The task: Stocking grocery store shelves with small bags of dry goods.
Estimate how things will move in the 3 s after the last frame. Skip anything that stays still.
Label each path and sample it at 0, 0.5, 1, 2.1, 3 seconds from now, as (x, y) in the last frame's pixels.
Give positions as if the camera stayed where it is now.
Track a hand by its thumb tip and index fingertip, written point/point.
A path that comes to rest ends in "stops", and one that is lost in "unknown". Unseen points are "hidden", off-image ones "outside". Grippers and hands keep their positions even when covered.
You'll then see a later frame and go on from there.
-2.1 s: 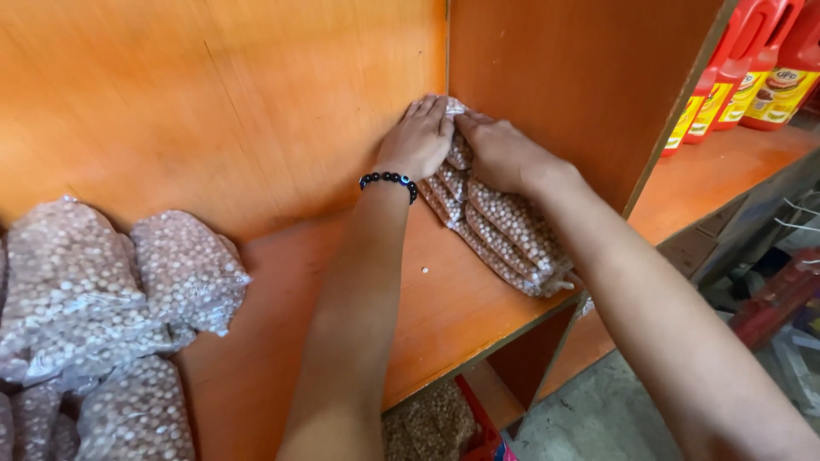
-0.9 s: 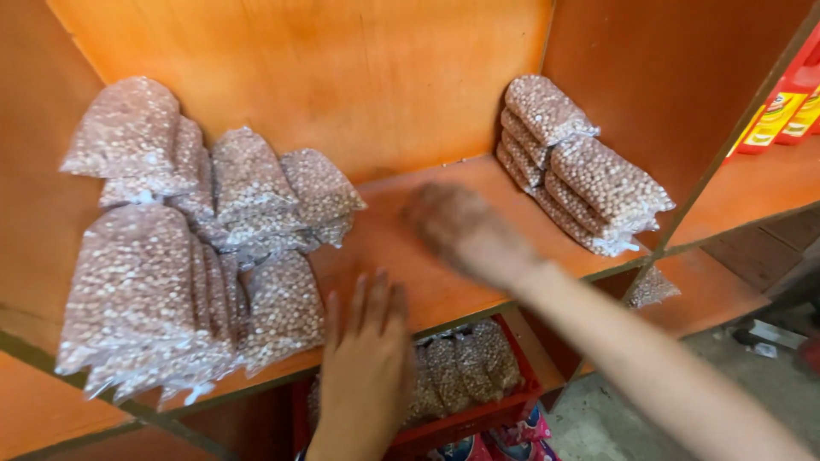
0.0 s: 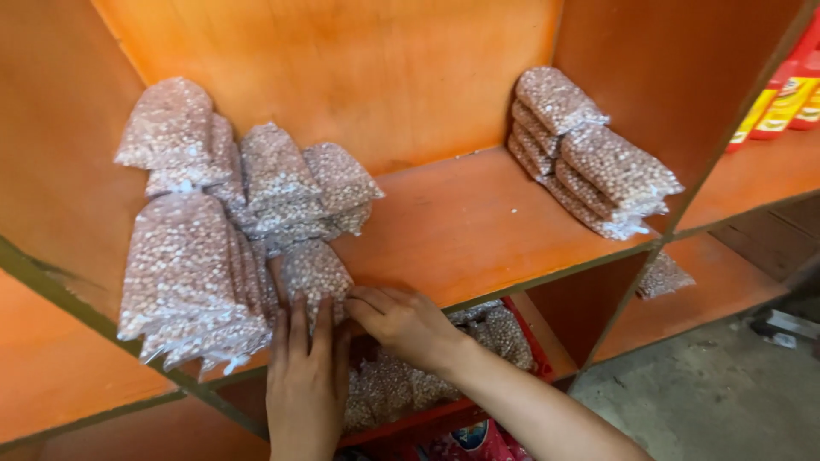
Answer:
clear bag of beans: (314, 280) (410, 262) (497, 224) (505, 165) (503, 162)
left hand: (336, 343)/(324, 297) (422, 325)/(428, 277) (506, 265)/(521, 229) (510, 177)/(522, 164) (515, 164)/(503, 140)
right hand: (365, 318)/(352, 302) (470, 299)/(454, 286) (552, 262)/(550, 246) (543, 199)/(534, 180) (542, 196)/(533, 169)

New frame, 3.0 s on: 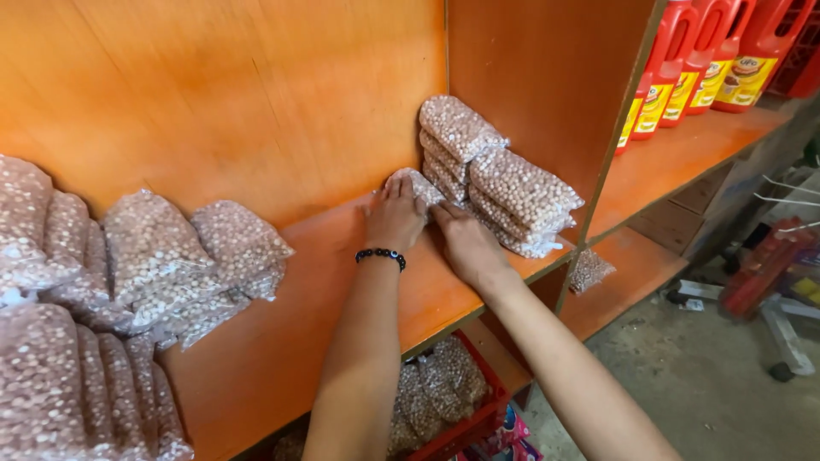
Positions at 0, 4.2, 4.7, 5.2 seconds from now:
right hand: (451, 230)/(437, 203) (449, 246)/(433, 220) (451, 243)/(428, 216) (453, 248)/(434, 228)

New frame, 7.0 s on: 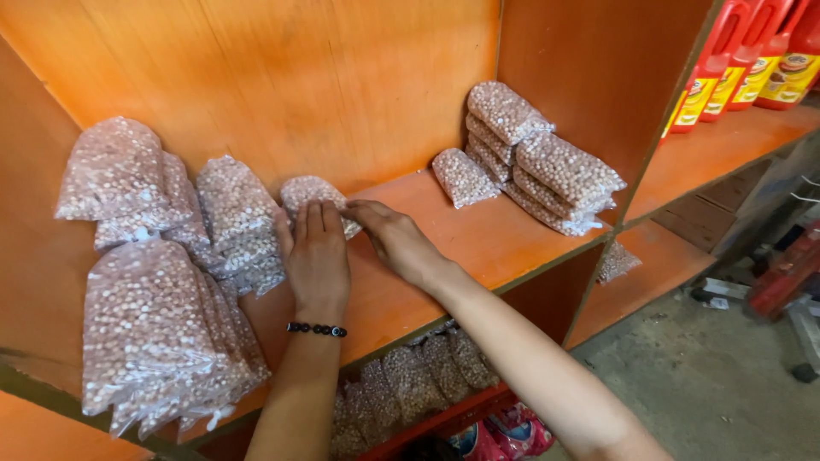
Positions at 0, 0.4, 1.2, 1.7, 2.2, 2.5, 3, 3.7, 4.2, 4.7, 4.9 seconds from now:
clear bag of beans: (316, 207) (348, 218) (377, 268) (374, 274) (398, 267) (411, 264) (427, 255) (452, 243) (476, 235) (496, 229) (505, 222)
left hand: (331, 229)/(323, 202) (357, 245)/(353, 217) (389, 300)/(376, 263) (400, 317)/(366, 263) (433, 310)/(392, 255) (444, 308)/(404, 253) (461, 297)/(420, 245) (485, 282)/(445, 232) (509, 273)/(468, 225) (524, 265)/(490, 219) (531, 262)/(497, 215)
right hand: (372, 233)/(344, 208) (400, 249)/(374, 222) (421, 307)/(400, 271) (413, 314)/(390, 281) (445, 309)/(418, 277) (461, 307)/(432, 274) (480, 299)/(448, 265) (502, 288)/(474, 251) (524, 273)/(498, 244) (543, 263)/(520, 237) (551, 262)/(528, 234)

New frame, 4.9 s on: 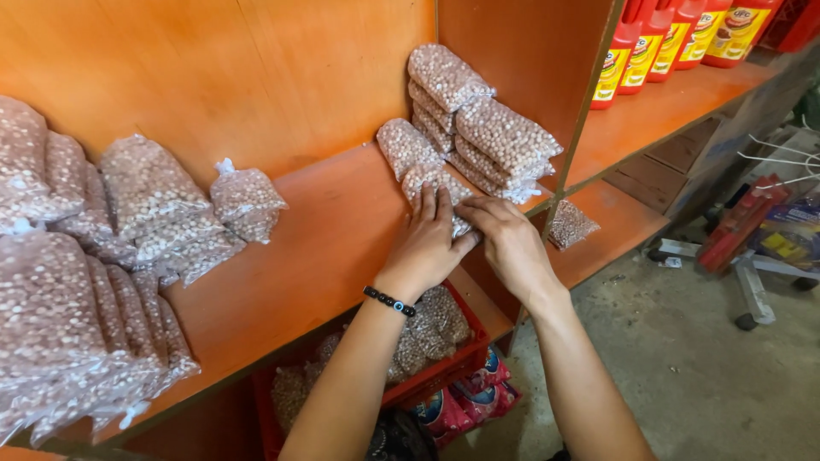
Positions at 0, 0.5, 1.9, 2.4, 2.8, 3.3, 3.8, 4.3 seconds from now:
clear bag of beans: (438, 196) (453, 186) (459, 184) (462, 186) (464, 185) (458, 190) stops
left hand: (471, 237)/(437, 189) (483, 225)/(451, 180) (443, 176)/(444, 151) (449, 175)/(450, 150) (437, 182)/(444, 153) (330, 223)/(322, 189) (166, 222)/(134, 193) (153, 233)/(131, 206)
right hand: (487, 236)/(463, 208) (501, 222)/(479, 197) (494, 220)/(465, 185) (495, 224)/(464, 186) (494, 221)/(463, 184) (450, 233)/(419, 191) (255, 235)/(219, 203) (174, 229)/(123, 186)

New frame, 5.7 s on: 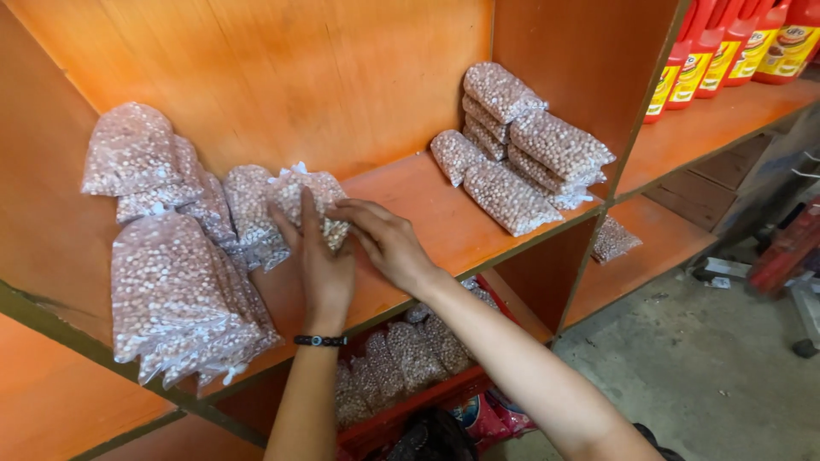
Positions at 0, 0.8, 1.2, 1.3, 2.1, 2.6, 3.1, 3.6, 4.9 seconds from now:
clear bag of beans: (311, 207) (462, 189) (508, 177) (508, 177) (491, 160) (454, 133) (452, 125) (454, 125) (469, 134)
left hand: (339, 248)/(306, 187) (486, 220)/(459, 163) (534, 214)/(517, 152) (538, 214)/(517, 153) (513, 186)/(486, 143) (476, 141)/(448, 117) (449, 111)/(453, 109) (455, 114)/(452, 107) (459, 121)/(450, 105)
right hand: (351, 231)/(334, 212) (495, 213)/(485, 195) (552, 205)/(542, 184) (555, 201)/(545, 180) (524, 200)/(518, 150) (492, 152)/(470, 119) (482, 135)/(467, 116) (473, 139)/(467, 120) (486, 198)/(460, 170)

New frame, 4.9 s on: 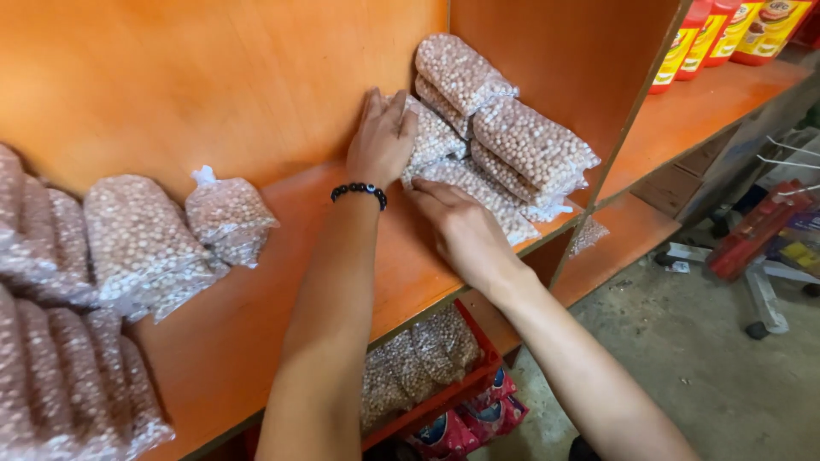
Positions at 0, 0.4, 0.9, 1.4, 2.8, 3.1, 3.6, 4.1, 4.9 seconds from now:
clear bag of beans: (143, 236) (143, 236) (143, 236) (133, 242) (289, 304) (331, 311) (355, 291) (389, 247) (468, 174)
left hand: (411, 114)/(400, 92) (341, 196)/(298, 156) (176, 285)/(139, 242) (166, 281)/(168, 260) (283, 357)/(260, 300) (322, 356)/(309, 297) (345, 335)/(329, 268) (372, 274)/(371, 231) (488, 202)/(485, 201)
right hand: (448, 225)/(412, 188) (409, 246)/(380, 211) (282, 324)/(247, 294) (293, 320)/(265, 287) (326, 335)/(312, 308) (367, 381)/(332, 322) (415, 340)/(384, 306) (440, 295)/(422, 268) (499, 166)/(497, 142)

